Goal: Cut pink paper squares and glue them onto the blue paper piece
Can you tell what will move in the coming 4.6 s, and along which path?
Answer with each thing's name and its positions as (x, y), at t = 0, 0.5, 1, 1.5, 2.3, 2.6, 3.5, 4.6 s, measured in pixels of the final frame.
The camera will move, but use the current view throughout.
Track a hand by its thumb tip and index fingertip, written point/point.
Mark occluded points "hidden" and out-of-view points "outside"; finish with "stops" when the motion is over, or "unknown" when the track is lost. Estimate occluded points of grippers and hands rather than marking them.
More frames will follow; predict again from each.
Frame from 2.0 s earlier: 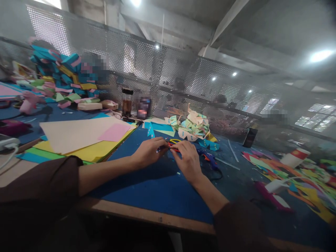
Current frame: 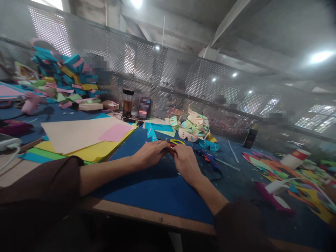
blue paper glasses with pink squares: (152, 134) (153, 133) (153, 135) (156, 146) (153, 148) (154, 150) (155, 154) (158, 167)
left hand: (167, 151)/(171, 151) (166, 152)/(171, 151) (166, 151)/(171, 149) (160, 135)/(165, 136) (152, 131)/(153, 135) (154, 132)/(152, 136) (153, 136)/(152, 140) (162, 143)/(160, 148)
right hand: (174, 152)/(171, 153) (175, 154)/(171, 155) (175, 153)/(172, 155) (172, 153)/(173, 155) (171, 154)/(173, 158) (170, 154)/(173, 158) (172, 155)/(170, 157) (169, 145)/(168, 145)

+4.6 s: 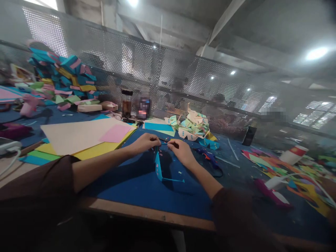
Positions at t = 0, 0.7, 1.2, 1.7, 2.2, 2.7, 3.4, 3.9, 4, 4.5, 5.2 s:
blue paper glasses with pink squares: (159, 167) (148, 171) (148, 173) (147, 173) (148, 173) (148, 173) (147, 173) stops
left hand: (162, 143)/(161, 147) (165, 149)/(165, 151) (164, 148)/(163, 150) (166, 150)/(166, 152) (165, 150)/(164, 152) (164, 151)/(165, 152) (167, 150)/(165, 152) stops
right hand: (169, 144)/(168, 145) (168, 148)/(167, 149) (169, 146)/(168, 148) (167, 150)/(166, 150) (167, 150)/(166, 151) (167, 151)/(166, 151) (166, 151)/(165, 152) (167, 149)/(167, 150) (167, 149)/(167, 150) (167, 150)/(167, 151) (168, 147)/(167, 151)

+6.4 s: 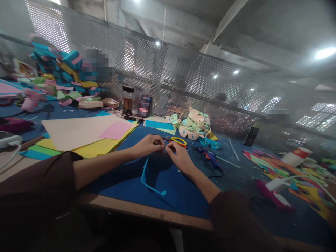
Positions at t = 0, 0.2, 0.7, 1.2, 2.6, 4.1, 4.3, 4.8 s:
blue paper glasses with pink squares: (145, 172) (145, 172) (144, 172) (147, 172) (149, 171) (148, 170) (149, 162) (148, 154)
left hand: (165, 147)/(164, 148) (165, 147)/(164, 148) (166, 148)/(165, 149) (166, 148)/(165, 149) (166, 147)/(165, 147) (163, 144)/(164, 144) (158, 141)/(159, 139) (152, 134)/(152, 133)
right hand: (167, 148)/(166, 151) (167, 148)/(166, 151) (167, 147)/(167, 152) (167, 148)/(167, 152) (168, 150)/(166, 151) (172, 143)/(171, 141) (179, 139)/(176, 139) (158, 161)/(158, 155)

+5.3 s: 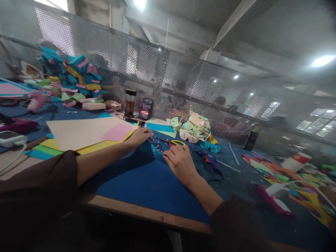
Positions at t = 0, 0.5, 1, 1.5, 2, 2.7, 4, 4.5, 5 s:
left hand: (154, 134)/(154, 136) (156, 133)/(156, 138) (155, 134)/(151, 139) (152, 134)/(148, 139) (153, 136)/(150, 139) (153, 136)/(152, 139) (160, 144)/(161, 145) (159, 143)/(161, 144) (159, 137)/(160, 140)
right hand: (164, 157)/(164, 155) (174, 150)/(173, 150) (176, 148)/(173, 147) (177, 147)/(173, 147) (172, 150)/(169, 148) (171, 151)/(167, 147) (170, 152)/(163, 146) (170, 153)/(165, 144) (170, 152)/(165, 148)

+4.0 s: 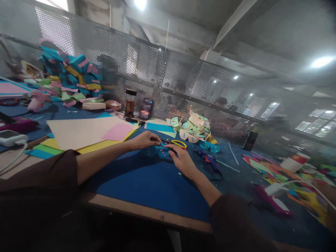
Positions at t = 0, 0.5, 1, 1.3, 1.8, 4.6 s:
left hand: (160, 144)/(161, 145) (160, 143)/(161, 144) (159, 137)/(160, 140) (156, 134)/(157, 140) (151, 129)/(153, 133) (144, 127)/(144, 126)
right hand: (170, 152)/(163, 146) (170, 152)/(165, 144) (170, 152)/(165, 147) (170, 152)/(167, 148) (173, 147)/(170, 147) unknown

